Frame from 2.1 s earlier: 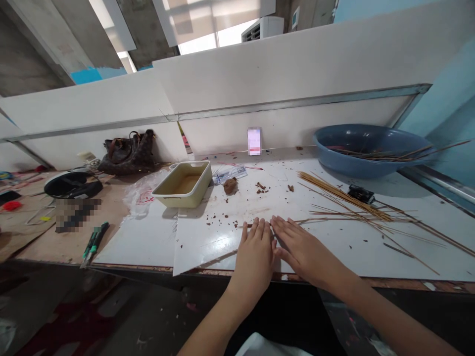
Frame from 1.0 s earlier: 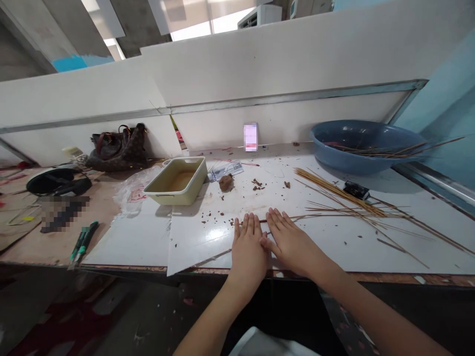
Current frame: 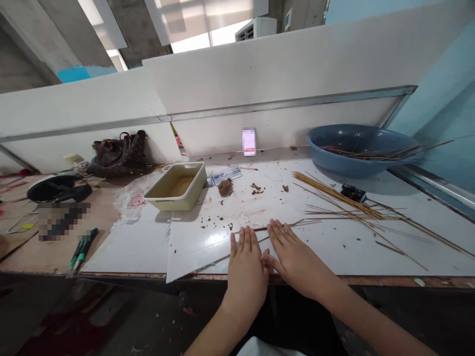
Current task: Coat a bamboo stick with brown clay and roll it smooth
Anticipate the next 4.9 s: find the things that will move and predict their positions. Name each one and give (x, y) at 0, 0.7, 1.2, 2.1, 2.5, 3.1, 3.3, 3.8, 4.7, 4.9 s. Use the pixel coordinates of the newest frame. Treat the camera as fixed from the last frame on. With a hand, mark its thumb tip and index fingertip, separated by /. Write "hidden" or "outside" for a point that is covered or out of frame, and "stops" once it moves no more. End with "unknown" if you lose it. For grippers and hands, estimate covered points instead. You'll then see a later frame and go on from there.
left hand: (260, 251)/(256, 229) (255, 239)/(249, 222) (254, 235)/(249, 220) (252, 251)/(247, 230) (269, 238)/(265, 220) (260, 235)/(255, 218) (260, 244)/(256, 225) (259, 244)/(253, 226) (254, 235)/(246, 220) (252, 246)/(247, 227)
right hand: (262, 255)/(265, 226) (257, 242)/(265, 218) (259, 244)/(262, 217) (267, 264)/(269, 230) (260, 240)/(262, 217) (262, 239)/(265, 217) (266, 254)/(267, 225) (268, 257)/(269, 227) (264, 247)/(266, 218) (267, 255)/(270, 226)

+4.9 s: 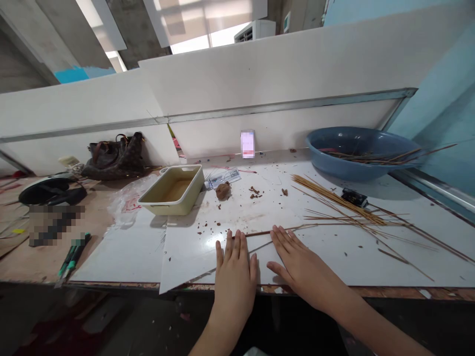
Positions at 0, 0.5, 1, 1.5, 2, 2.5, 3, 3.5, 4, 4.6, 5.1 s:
left hand: (251, 253)/(245, 232) (246, 251)/(243, 230) (241, 251)/(239, 231) (244, 258)/(241, 234) (260, 253)/(258, 230) (253, 245)/(252, 227) (250, 247)/(247, 228) (248, 244)/(243, 228) (245, 240)/(242, 225) (237, 238)/(235, 220) (244, 241)/(244, 223)
right hand: (266, 263)/(269, 231) (264, 259)/(269, 229) (265, 259)/(269, 229) (264, 264)/(270, 231) (252, 256)/(258, 227) (253, 252)/(259, 224) (254, 254)/(261, 226) (254, 250)/(260, 223) (254, 249)/(262, 222) (254, 252)/(263, 223) (257, 250)/(262, 222)

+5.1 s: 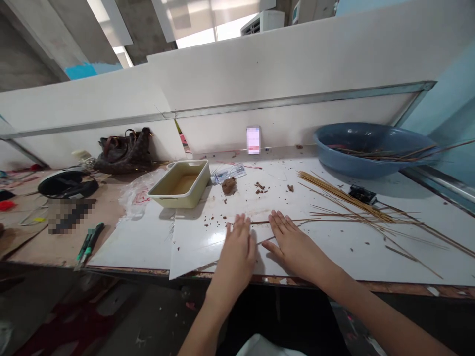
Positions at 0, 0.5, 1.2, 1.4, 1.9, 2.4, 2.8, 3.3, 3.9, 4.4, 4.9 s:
left hand: (249, 234)/(249, 216) (267, 248)/(264, 225) (261, 234)/(260, 219) (262, 239)/(258, 221) (258, 236)/(251, 218) (256, 231)/(247, 216) (255, 231)/(247, 217) (254, 233)/(245, 218) (252, 230)/(243, 215) (270, 252)/(266, 225) (263, 244)/(261, 223)

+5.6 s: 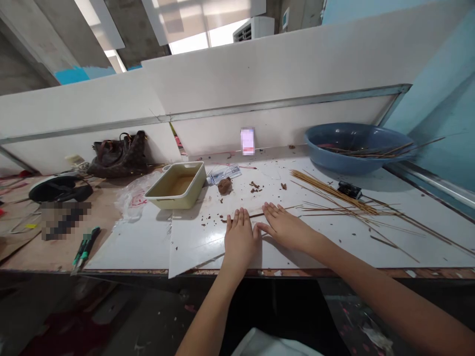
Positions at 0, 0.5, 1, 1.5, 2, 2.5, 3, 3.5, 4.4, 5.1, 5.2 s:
left hand: (255, 226)/(246, 212) (251, 228)/(243, 214) (247, 228)/(241, 214) (244, 226)/(239, 213) (213, 214)/(220, 205) (251, 229)/(254, 218) (260, 232)/(259, 213) (257, 229)/(252, 215) (251, 228)/(245, 215) (245, 234)/(243, 220) (245, 230)/(241, 217)
right hand: (258, 228)/(261, 210) (259, 230)/(264, 210) (261, 228)/(265, 210) (262, 229)/(264, 210) (264, 232)/(265, 212) (264, 233)/(265, 212) (256, 231)/(257, 212) (253, 232)/(261, 212) (255, 229)/(262, 210) (256, 239)/(263, 215) (256, 234)/(262, 212)

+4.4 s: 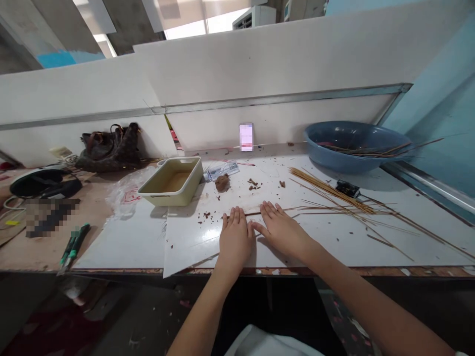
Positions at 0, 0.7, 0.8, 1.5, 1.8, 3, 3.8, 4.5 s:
left hand: (249, 226)/(242, 213) (243, 233)/(240, 218) (242, 229)/(238, 215) (243, 226)/(235, 213) (242, 226)/(236, 213) (239, 229)/(230, 215) (231, 233)/(228, 217) (229, 227)/(224, 213)
right hand: (252, 228)/(260, 209) (254, 237)/(261, 213) (253, 232)/(260, 210) (253, 229)/(261, 209) (254, 231)/(262, 210) (255, 235)/(264, 211) (258, 237)/(264, 213) (258, 229)/(264, 208)

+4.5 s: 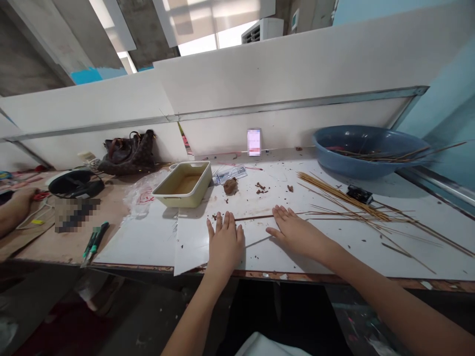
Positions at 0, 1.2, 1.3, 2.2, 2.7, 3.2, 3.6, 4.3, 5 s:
left hand: (238, 228)/(233, 215) (259, 235)/(256, 218) (259, 242)/(258, 223) (255, 234)/(251, 219) (252, 233)/(247, 218) (250, 232)/(244, 219) (249, 241)/(242, 225) (244, 230)/(237, 216) (243, 233)/(238, 218)
right hand: (266, 232)/(272, 212) (255, 237)/(261, 216) (258, 245)/(263, 222) (265, 237)/(268, 217) (269, 236)/(270, 217) (269, 234)/(273, 215) (269, 243)/(276, 221) (269, 231)/(277, 213) (272, 237)/(279, 215)

